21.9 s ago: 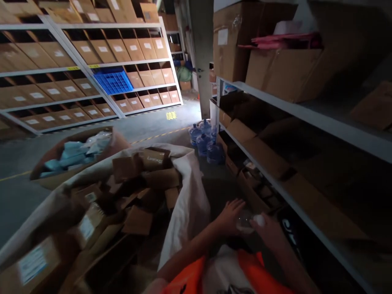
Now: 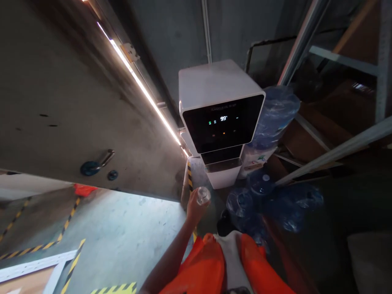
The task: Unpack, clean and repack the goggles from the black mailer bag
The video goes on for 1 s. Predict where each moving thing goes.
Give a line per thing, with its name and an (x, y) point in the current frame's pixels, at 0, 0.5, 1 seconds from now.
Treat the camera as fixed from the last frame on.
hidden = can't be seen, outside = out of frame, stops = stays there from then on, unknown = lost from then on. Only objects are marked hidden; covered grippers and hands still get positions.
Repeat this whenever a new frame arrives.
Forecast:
clear plastic bottle: (203, 197) (219, 175) (231, 159)

